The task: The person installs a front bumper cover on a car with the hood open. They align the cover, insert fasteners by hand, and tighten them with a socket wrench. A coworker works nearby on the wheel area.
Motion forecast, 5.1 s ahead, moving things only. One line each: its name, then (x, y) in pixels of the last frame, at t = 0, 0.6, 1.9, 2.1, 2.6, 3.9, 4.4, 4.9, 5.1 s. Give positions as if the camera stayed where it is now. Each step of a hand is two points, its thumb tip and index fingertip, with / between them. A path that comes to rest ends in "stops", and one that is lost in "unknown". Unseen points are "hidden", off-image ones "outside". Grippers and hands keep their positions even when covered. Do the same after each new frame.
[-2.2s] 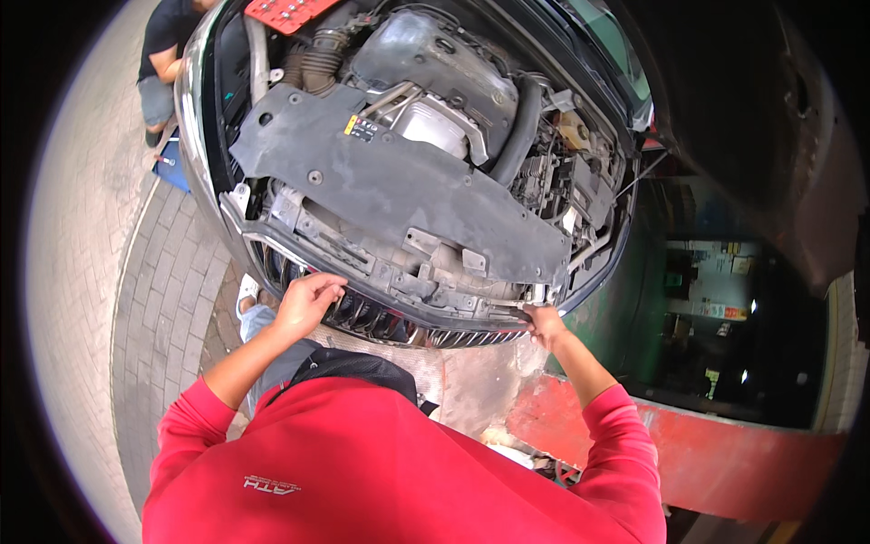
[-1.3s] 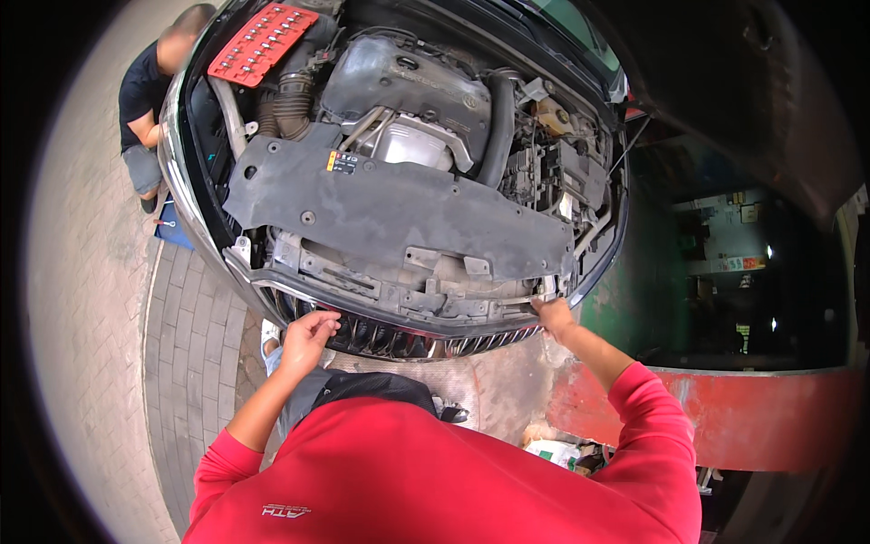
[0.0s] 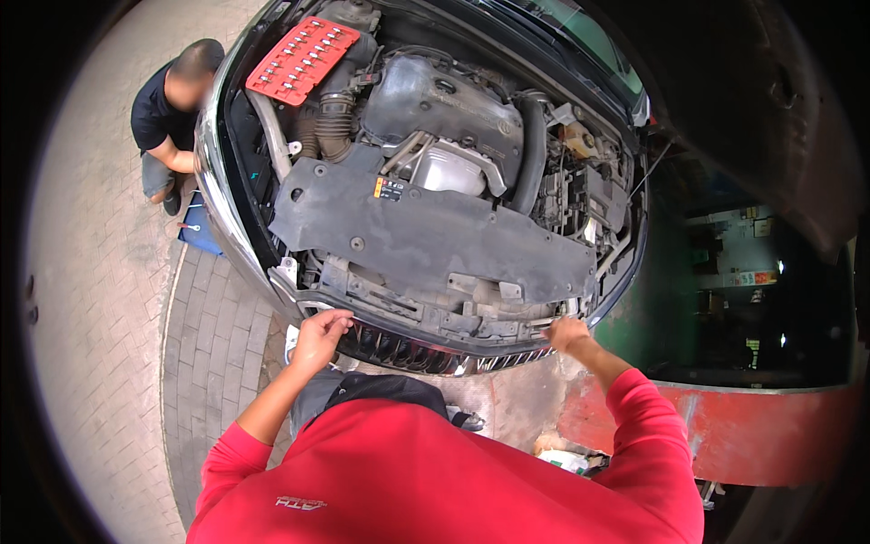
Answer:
gray plastic radiator cover panel: (438, 239) (438, 239) (438, 239) (438, 239) (438, 239) (469, 271) (464, 287) (458, 288) (454, 285)
black-handled ratchet wrench: (549, 321) (542, 323) (289, 47) (295, 47) (302, 42) (294, 49) stops
left hand: (343, 321)/(350, 315) (360, 316)/(366, 313) (276, 64)/(270, 68) (277, 66)/(270, 67) (303, 65)/(301, 52) (365, 224)/(386, 203) (376, 229)/(398, 211) (369, 227)/(390, 212) (363, 224)/(384, 207)
right hand: (542, 334)/(555, 334) (543, 333)/(549, 329) (432, 347)/(434, 342) (456, 358)/(457, 354) (475, 341)/(472, 338) (527, 317)/(529, 323) (526, 330)/(539, 330) (510, 332)/(535, 325) (505, 334)/(530, 325)

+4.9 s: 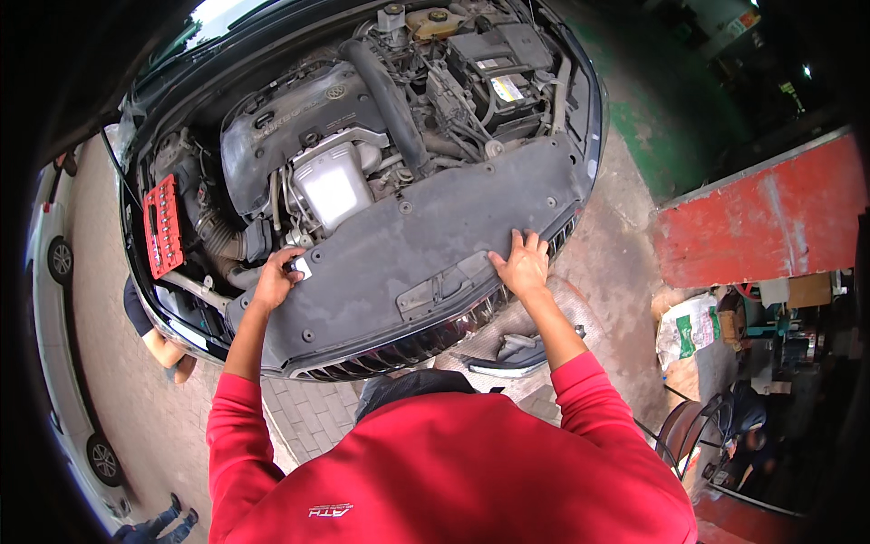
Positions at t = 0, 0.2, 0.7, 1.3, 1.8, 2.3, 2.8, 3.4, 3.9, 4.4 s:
left hand: (298, 279)/(302, 254) (293, 280)/(296, 254) (332, 311)/(332, 284) (368, 315)/(373, 292) (399, 298)/(412, 275) (394, 300)/(410, 278) (400, 300)/(414, 277) (315, 374)/(305, 354) (289, 396)/(282, 376) (266, 471)/(266, 467)
right hand: (494, 258)/(518, 231) (490, 264)/(511, 235) (491, 264)/(510, 235) (493, 263)/(515, 229) (507, 249)/(534, 221) (527, 222)/(549, 202) (531, 224)/(552, 198) (475, 246)/(484, 218) (315, 366)/(302, 343) (229, 368)/(213, 349)

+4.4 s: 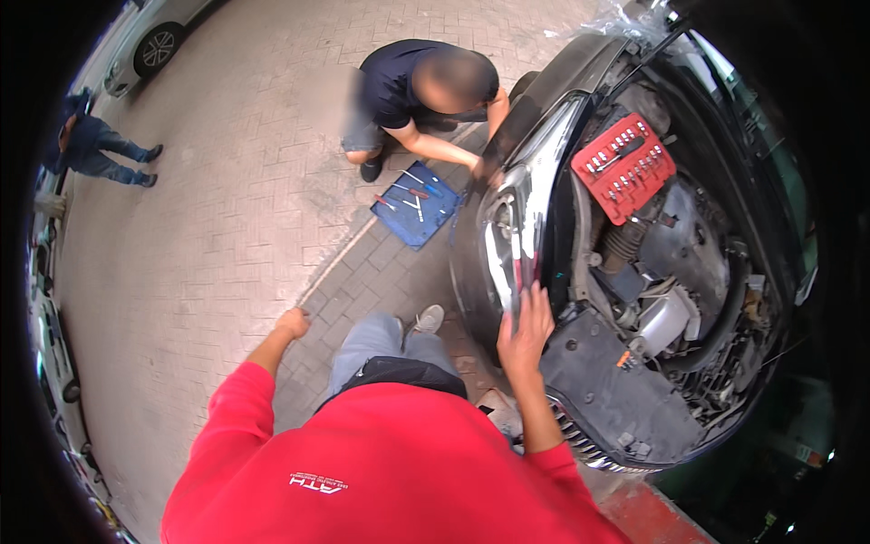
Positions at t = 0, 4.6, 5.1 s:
left hand: (309, 322)/(308, 314) (426, 227)/(431, 223) (432, 222)/(433, 220)

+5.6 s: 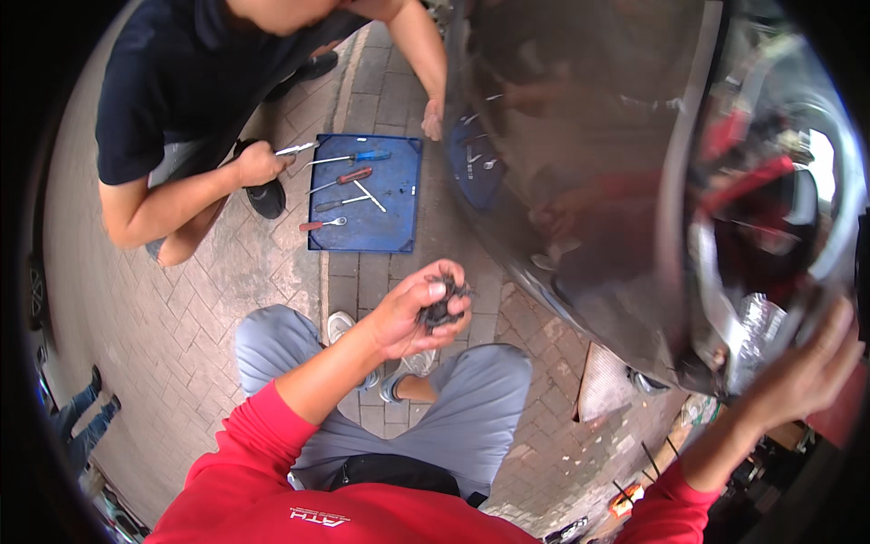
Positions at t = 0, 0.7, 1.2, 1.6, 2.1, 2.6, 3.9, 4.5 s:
handful of black plastic clips: (440, 302) outside (768, 516) (783, 463) (803, 402) (802, 406) (801, 393) (798, 399)
black plastic push clip: hidden hidden (794, 501) (795, 402) (784, 350) (780, 350) (805, 346) (804, 352)

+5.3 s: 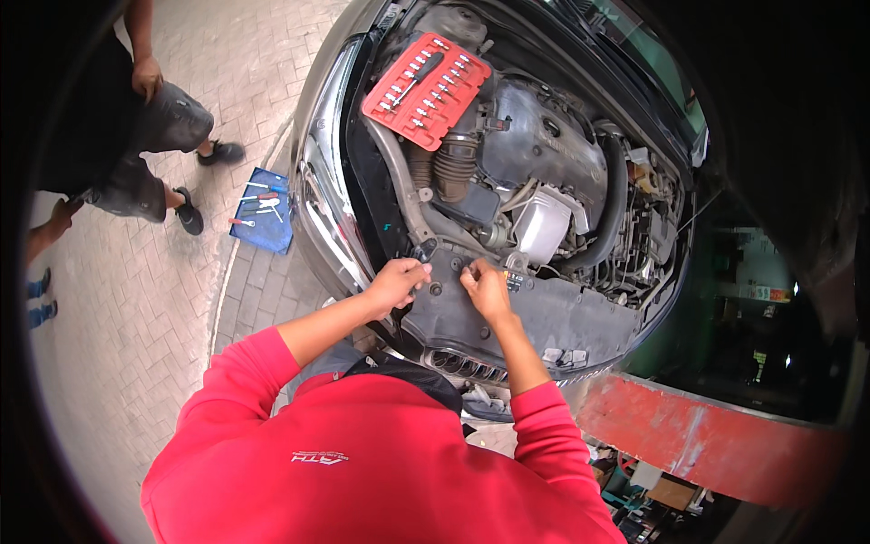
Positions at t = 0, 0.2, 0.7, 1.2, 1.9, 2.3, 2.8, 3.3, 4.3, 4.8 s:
handful of black plastic clips: (411, 288) (406, 295) (413, 297) (404, 301) (397, 307) (416, 296) (441, 321) (456, 355) hidden hidden
left hand: (430, 267)/(426, 283) (421, 271)/(418, 285) (428, 275)/(426, 290) (419, 277)/(419, 292) (411, 284)/(411, 297) (428, 277)/(436, 283) (455, 311)/(467, 303) (476, 348)/(481, 342) (505, 351)/(519, 345) (513, 352)/(522, 345)
right hand: (464, 271)/(472, 273) (461, 271)/(470, 267) (457, 263)/(466, 267) (460, 264)/(469, 272) (457, 264)/(470, 278) (454, 264)/(456, 272) (456, 332)/(464, 314) (466, 365)/(477, 356) (529, 349)/(532, 347) (533, 352)/(531, 352)

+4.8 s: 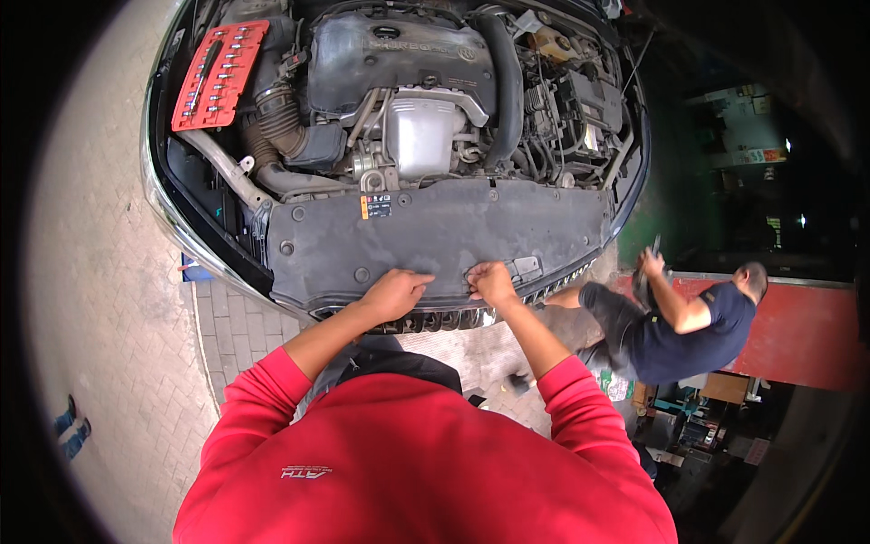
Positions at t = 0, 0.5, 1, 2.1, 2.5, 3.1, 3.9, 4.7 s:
handful of black plastic clips: hidden (411, 299) (429, 290) (414, 280) (428, 300) (449, 287) (537, 270) (543, 274)
left hand: (422, 287)/(434, 275) (427, 284)/(437, 284) (426, 253)/(445, 267) (428, 280)/(419, 279) (447, 302)/(441, 295) (404, 211)/(391, 209) (367, 191)/(362, 187) (393, 197)/(393, 180)
right hand: (468, 278)/(467, 279) (461, 276)/(473, 285) (429, 291)/(431, 275) (441, 268)/(429, 270) (423, 267)/(400, 252) (453, 261)/(443, 265) (534, 254)/(530, 253) (560, 259)/(544, 258)

